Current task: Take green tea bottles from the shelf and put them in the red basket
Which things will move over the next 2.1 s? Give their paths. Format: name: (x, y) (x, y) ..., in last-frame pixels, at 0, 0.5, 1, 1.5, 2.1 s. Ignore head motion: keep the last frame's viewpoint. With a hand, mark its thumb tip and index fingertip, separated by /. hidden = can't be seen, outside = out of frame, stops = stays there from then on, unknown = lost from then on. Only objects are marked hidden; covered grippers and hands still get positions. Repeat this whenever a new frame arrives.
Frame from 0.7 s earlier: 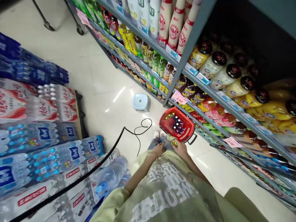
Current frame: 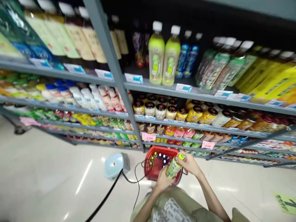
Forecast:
green tea bottle with yellow-green cap: (174, 167) (187, 153) (194, 170) (196, 164) (237, 143)
left hand: (175, 177)/(172, 168) (186, 166)/(183, 157) (190, 188)/(186, 173) (188, 178)/(186, 170) (227, 154)/(221, 144)
right hand: (176, 158)/(178, 159) (188, 146)/(193, 139) (195, 160)/(198, 157) (202, 153)/(198, 144) (233, 152)/(228, 141)

